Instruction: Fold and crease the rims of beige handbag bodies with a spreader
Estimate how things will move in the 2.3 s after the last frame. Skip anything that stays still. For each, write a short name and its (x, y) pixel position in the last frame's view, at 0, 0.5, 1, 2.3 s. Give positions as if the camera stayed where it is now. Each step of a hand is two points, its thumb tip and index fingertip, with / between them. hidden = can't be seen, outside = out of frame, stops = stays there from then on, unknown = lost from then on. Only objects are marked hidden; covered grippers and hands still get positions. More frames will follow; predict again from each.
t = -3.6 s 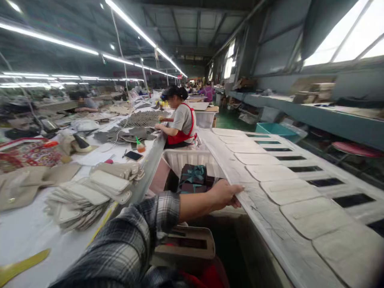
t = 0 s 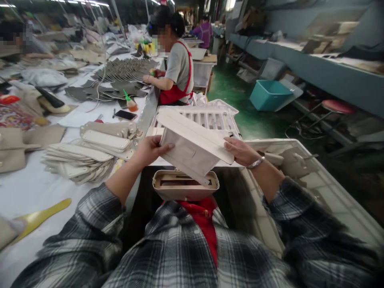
beige oblong panel with pocket insert: (194, 142) (196, 166) (191, 172) (185, 180)
left hand: (174, 145)/(170, 146) (170, 178)/(169, 179) (155, 179)/(156, 166) (196, 200)/(199, 186)
right hand: (223, 142)/(221, 148) (218, 163)/(217, 164) (209, 165)/(206, 165) (204, 170)/(201, 163)

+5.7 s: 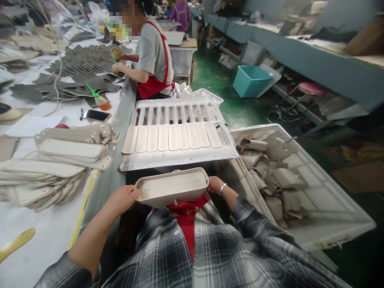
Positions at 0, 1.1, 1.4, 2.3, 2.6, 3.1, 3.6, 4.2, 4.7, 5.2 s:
left hand: (139, 190)/(136, 200) (137, 187)/(135, 196) (139, 187)/(136, 196) (143, 186)/(134, 193) (142, 187)/(132, 194) (199, 200)/(202, 188) (198, 198)/(199, 187) (198, 199)/(200, 187) (201, 202)/(201, 189) (159, 184)/(161, 174)
right hand: (207, 171)/(206, 181) (205, 179)/(209, 186) (206, 181)/(209, 187) (205, 177)/(208, 185) (203, 178)/(208, 188) (205, 181)/(208, 190) (203, 179)/(207, 185) (203, 179)/(204, 190) (199, 179)/(205, 185) (197, 182)/(205, 186)

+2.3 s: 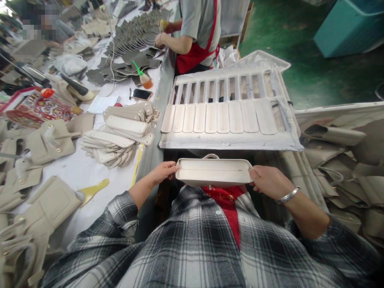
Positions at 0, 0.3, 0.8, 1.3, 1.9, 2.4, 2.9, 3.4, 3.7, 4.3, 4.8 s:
beige handbag body: (214, 176) (213, 178) (207, 177) (206, 176) (206, 176) (206, 175) (213, 178) (209, 177) (210, 178) (214, 180) (212, 175)
beige oblong panel with pocket insert: (214, 170) (214, 172) (205, 173) (204, 172) (204, 172) (205, 172) (216, 172) (210, 170) (211, 173) (216, 176) (219, 175)
left hand: (182, 167)/(173, 171) (180, 167)/(171, 172) (240, 194)/(246, 182) (239, 191)/(242, 179) (239, 192)/(242, 180) (242, 196)/(244, 182) (200, 169)/(201, 159) (181, 167)/(174, 167) (201, 164)/(202, 153) (220, 167)/(225, 169) (216, 168)/(223, 163)
right hand: (251, 170)/(253, 180) (249, 171)/(253, 183) (251, 175)/(253, 185) (248, 172)/(251, 179) (248, 172)/(248, 184) (244, 171)/(250, 178) (240, 173)/(249, 180) (240, 173)/(250, 178) (243, 169)/(238, 156) (238, 165)/(234, 168) (234, 164)/(238, 166)

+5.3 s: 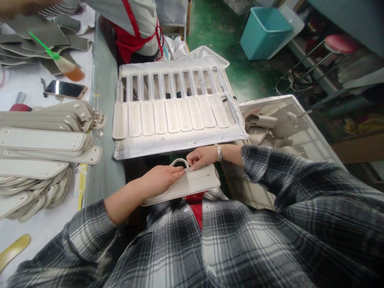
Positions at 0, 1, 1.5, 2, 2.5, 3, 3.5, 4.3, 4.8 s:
beige oblong panel with pocket insert: (184, 184) (175, 183) (181, 181) (172, 189) (170, 188) (176, 181) (174, 178) (178, 179) (174, 181)
left hand: (175, 177)/(185, 173) (140, 185)/(149, 184) (146, 188)/(153, 182) (197, 198)/(198, 194) (197, 191)/(196, 190) (195, 189)/(191, 191) (192, 189)/(191, 186) (173, 190)/(170, 190) (150, 195)/(149, 200)
right hand: (192, 172)/(195, 167) (147, 183)/(152, 174) (186, 170)/(188, 167) (216, 194)/(214, 194) (214, 186)/(213, 189) (211, 183)/(211, 197) (200, 185)/(196, 196) (184, 189)/(178, 200) (172, 190)/(166, 203)

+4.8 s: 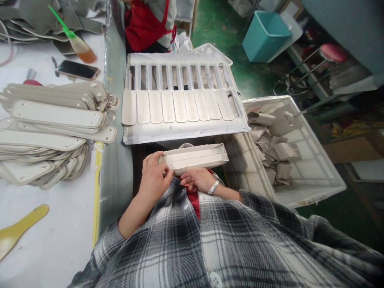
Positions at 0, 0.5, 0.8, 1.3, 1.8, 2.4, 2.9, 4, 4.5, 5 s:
beige handbag body: (191, 162) (191, 161) (191, 165) (199, 171) (201, 173) (198, 164) (207, 165) (199, 164) (201, 167) (196, 169)
beige oblong panel with pocket insert: (191, 158) (190, 159) (190, 161) (198, 165) (202, 167) (202, 161) (207, 162) (198, 159) (201, 160) (191, 164)
yellow plastic spreader: (19, 229) (19, 229) (19, 229) (33, 236) (155, 210) (235, 155) (234, 151) (227, 147) (217, 143) (259, 163)
left hand: (170, 169)/(168, 174) (165, 167)/(164, 171) (160, 177)/(160, 171) (89, 218)/(61, 211) (167, 235)/(187, 226) (220, 144)/(217, 143) (226, 151)/(223, 149) (223, 161)/(213, 153) (209, 165)/(195, 144) (229, 174)/(225, 147)
right hand: (187, 168)/(182, 178) (175, 170)/(170, 181) (167, 173)/(162, 184) (172, 187)/(171, 202) (176, 191)/(179, 206) (235, 149)/(238, 155) (225, 139)/(227, 146) (212, 144)/(215, 148) (205, 139)/(208, 141) (246, 156)/(246, 159)

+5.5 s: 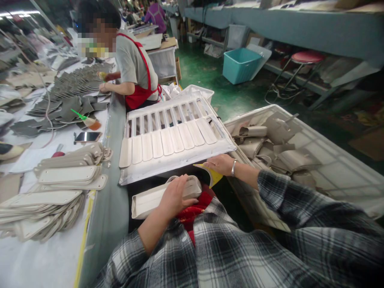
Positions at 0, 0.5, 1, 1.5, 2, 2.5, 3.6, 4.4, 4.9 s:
yellow plastic spreader: (214, 173) (203, 166) (210, 173) (223, 189) (217, 192) (211, 195) (214, 201) hidden hidden
left hand: (195, 201)/(190, 177) (199, 197)/(187, 172) (200, 195)/(192, 173) (200, 191)/(193, 173) (194, 190)/(189, 168) (187, 199)/(190, 171) (197, 177)/(192, 178) (192, 196)/(188, 178) (197, 195)/(190, 177)
right hand: (204, 164)/(211, 169) (186, 173)/(192, 170) (192, 174)/(199, 173) (216, 190)/(219, 187) (204, 193)/(205, 190) (200, 192)/(204, 190) (196, 188)/(202, 190) unknown

